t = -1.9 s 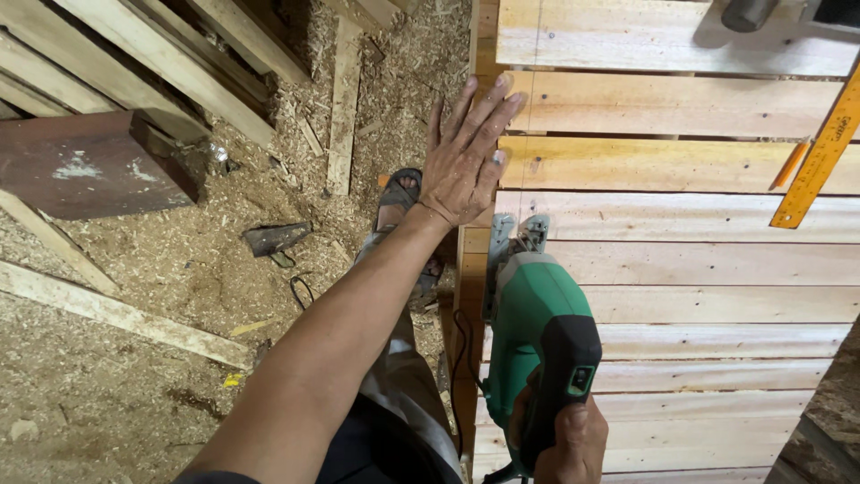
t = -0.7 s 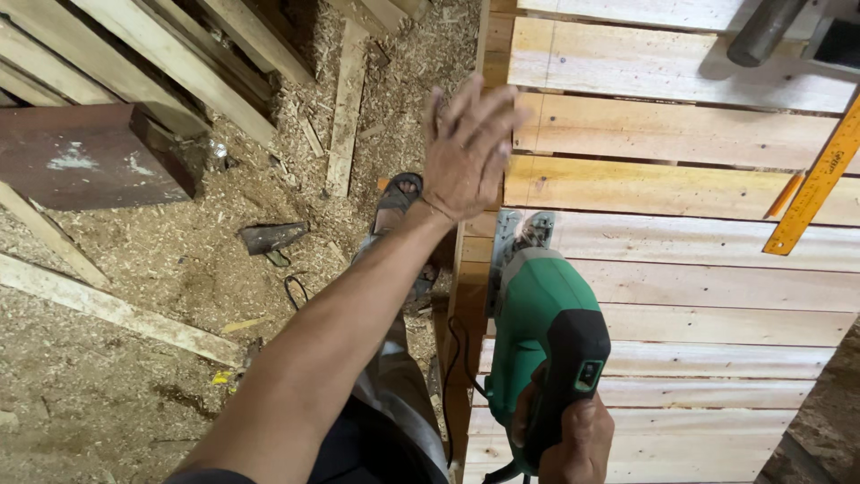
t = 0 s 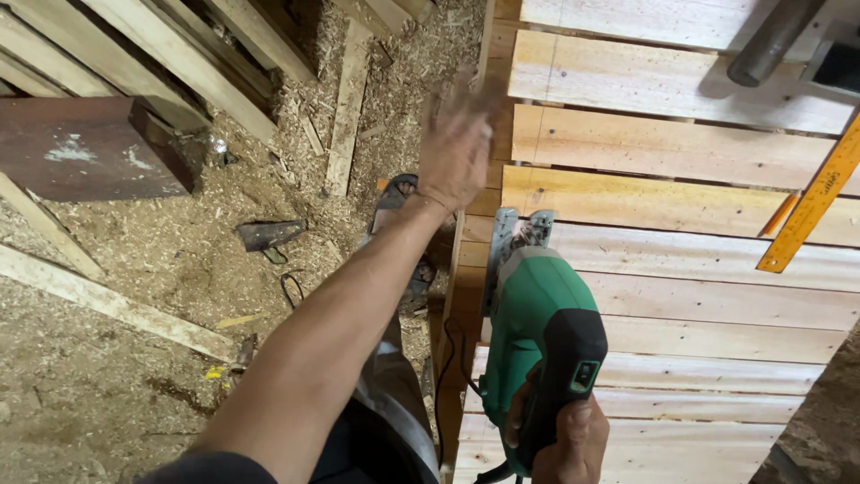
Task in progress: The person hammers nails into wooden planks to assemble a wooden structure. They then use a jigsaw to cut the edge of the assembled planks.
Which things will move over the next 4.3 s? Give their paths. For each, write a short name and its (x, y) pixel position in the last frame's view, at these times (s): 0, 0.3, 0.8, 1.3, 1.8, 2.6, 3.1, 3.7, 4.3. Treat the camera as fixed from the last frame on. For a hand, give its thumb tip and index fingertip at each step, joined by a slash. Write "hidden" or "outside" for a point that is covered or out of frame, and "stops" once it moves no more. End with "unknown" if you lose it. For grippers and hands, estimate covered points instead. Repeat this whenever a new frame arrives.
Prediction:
green and black jigsaw: (542, 332) (542, 328) (544, 325) (546, 322) (546, 318) (549, 308) (552, 304) (555, 299) (561, 288)
left hand: (499, 125)/(508, 83) (513, 88)/(520, 30) (518, 86)/(534, 33) (518, 89)/(536, 36) (517, 87)/(536, 38) (516, 89)/(534, 40) (514, 90)/(533, 44) stops
right hand: (587, 402)/(535, 372) (588, 398)/(537, 365) (592, 396)/(541, 364) (594, 387)/(543, 363) (594, 387)/(544, 359) (602, 376)/(544, 351) (607, 375)/(546, 347) (607, 366)/(551, 343) (616, 356)/(556, 336)

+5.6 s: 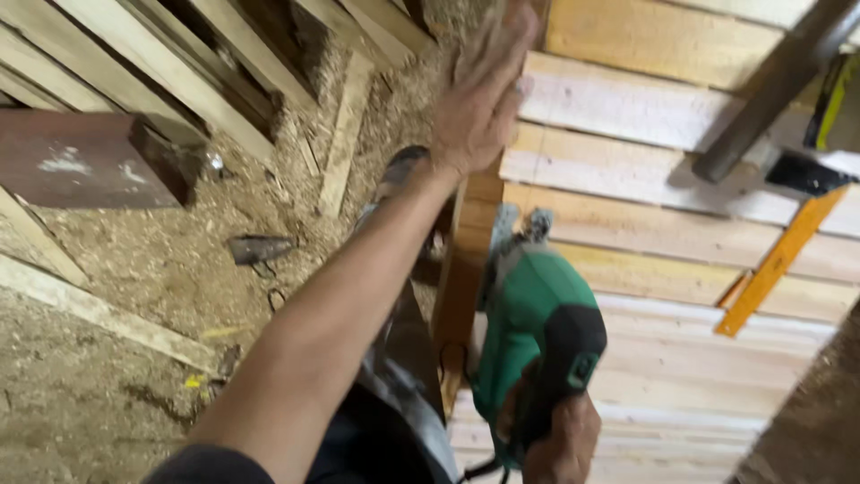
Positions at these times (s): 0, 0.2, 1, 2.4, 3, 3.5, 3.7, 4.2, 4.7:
green and black jigsaw: (537, 331) (539, 331) (546, 319) (554, 307) (559, 300) (560, 297) (558, 307) (556, 300) (561, 292)
left hand: (523, 86)/(523, 26) (526, 95)/(531, 36) (522, 98)/(532, 44) stops
right hand: (581, 403)/(533, 368) (588, 406)/(536, 367) (595, 392)/(539, 359) (604, 382)/(547, 347) (611, 373)/(552, 341) (608, 374)/(553, 342) (602, 362)/(549, 342) (609, 370)/(550, 342) (610, 359)/(551, 334)

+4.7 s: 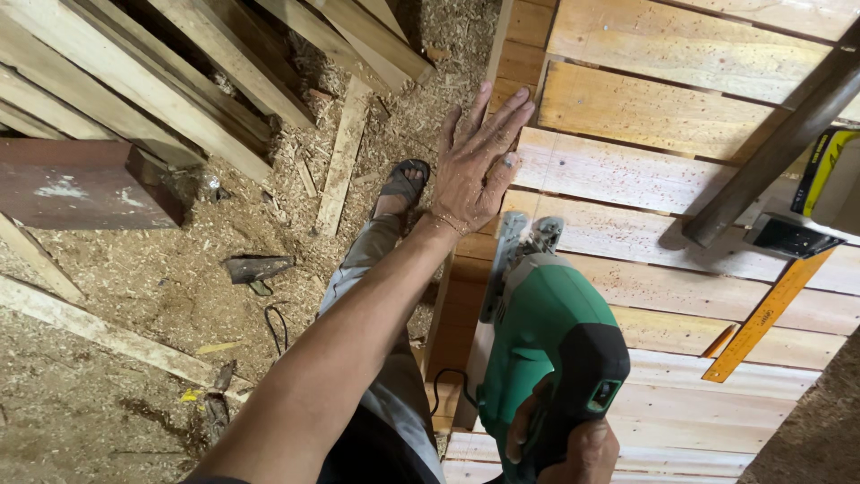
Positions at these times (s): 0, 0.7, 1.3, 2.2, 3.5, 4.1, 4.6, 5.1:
green and black jigsaw: (554, 344) (561, 329) (562, 328) (568, 324) (560, 325) (553, 328) (562, 316) (566, 309)
left hand: (515, 156)/(528, 105) (514, 158)/(529, 107) (513, 159)/(529, 110) (504, 127)/(512, 70) (544, 74)/(563, 22) (534, 73)/(557, 23) stops
right hand: (600, 422)/(544, 382) (611, 410)/(551, 364) (607, 406)/(556, 365) (618, 404)/(561, 361) (591, 410)/(549, 366) (581, 427)/(543, 369) (614, 396)/(548, 361) (620, 390)/(553, 356)

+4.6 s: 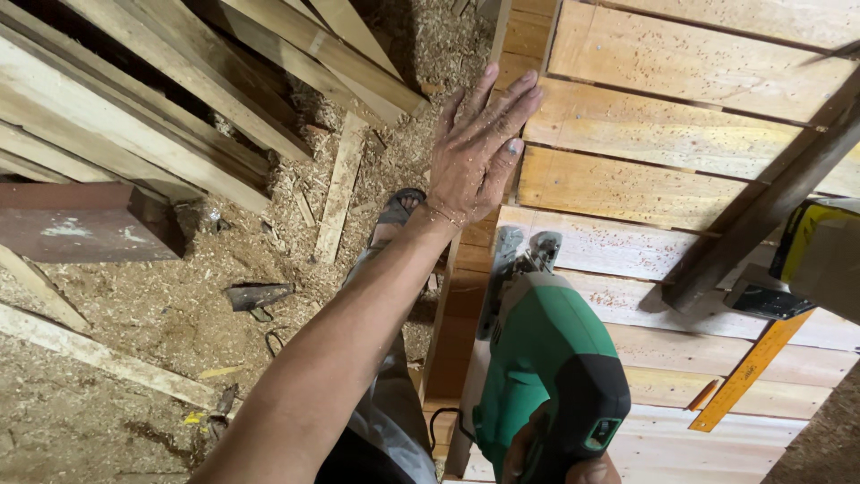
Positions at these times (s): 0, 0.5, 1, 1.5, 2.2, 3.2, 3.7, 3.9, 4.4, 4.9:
green and black jigsaw: (551, 366) (554, 360) (561, 353) (568, 344) (571, 338) (575, 328) (575, 325) (576, 324) (577, 320) (567, 308)
left hand: (519, 139)/(540, 95) (514, 142)/(541, 96) (517, 141)/(541, 99) (516, 141)/(541, 100) (514, 141)/(540, 102) (510, 138)/(538, 101) (509, 140)/(537, 103) (509, 138)/(538, 103) (522, 114)/(540, 70) (549, 67)/outside
right hand: (601, 454)/(539, 409) (606, 450)/(543, 405) (616, 446)/(548, 398) (613, 425)/(559, 380) (559, 384)/(539, 428) (625, 420)/(571, 374) (623, 418)/(567, 371) (624, 412)/(568, 369) (615, 403)/(569, 363) (624, 384)/(557, 344)

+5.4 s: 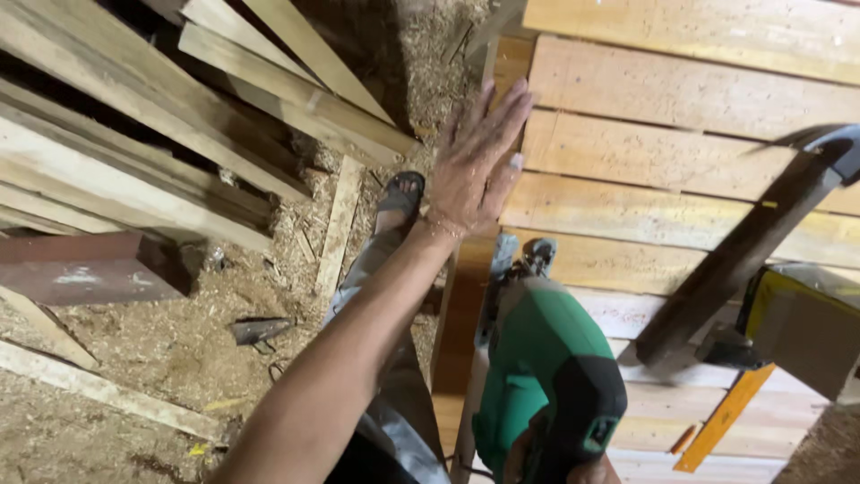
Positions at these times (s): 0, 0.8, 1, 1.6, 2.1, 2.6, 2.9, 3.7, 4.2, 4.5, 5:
green and black jigsaw: (550, 367) (549, 361) (550, 357) (541, 343) (541, 336) (543, 330) (544, 325) (546, 306) (539, 307) (532, 298) (535, 297)
left hand: (520, 155)/(526, 97) (516, 158)/(525, 99) (517, 156)/(526, 100) (512, 155)/(522, 97) (514, 144)/(523, 84) (504, 131)/(521, 77) (507, 127)/(524, 75) (494, 130)/(517, 78) (495, 123)/(513, 88) (516, 110)/(526, 48) (517, 93)/(530, 28)
right hand: (593, 439)/(543, 410) (604, 449)/(557, 397) (607, 441)/(570, 393) (597, 421)/(541, 383) (596, 379)/(533, 370) (593, 356)/(532, 356) (601, 350)/(537, 350) (600, 323)/(537, 332) (586, 333)/(529, 341) (573, 323)/(525, 325) (581, 303)/(527, 309)

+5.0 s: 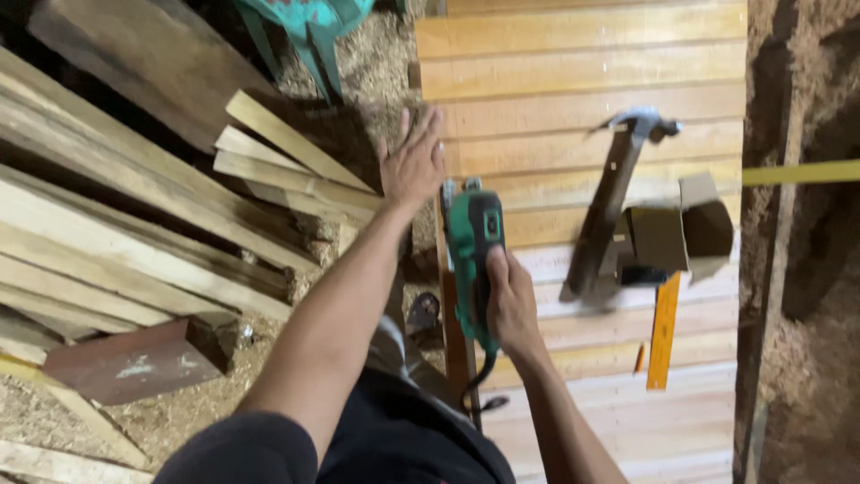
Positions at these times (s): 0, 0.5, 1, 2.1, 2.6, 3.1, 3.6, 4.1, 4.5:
left hand: (443, 143)/(440, 104) (440, 165)/(443, 112) (433, 168)/(438, 117) (428, 163)/(440, 128) (428, 175)/(441, 137) (439, 160)/(446, 133) (449, 151)/(441, 113) (445, 157)/(441, 121) (441, 168)/(440, 134)
right hand: (498, 247)/(476, 270) (497, 230)/(473, 256) (487, 230)/(460, 244) (489, 250)/(466, 262) (485, 263)/(463, 272) (513, 262)/(488, 286) (507, 264)/(480, 280) (510, 273)/(482, 288) (506, 293)/(479, 294)

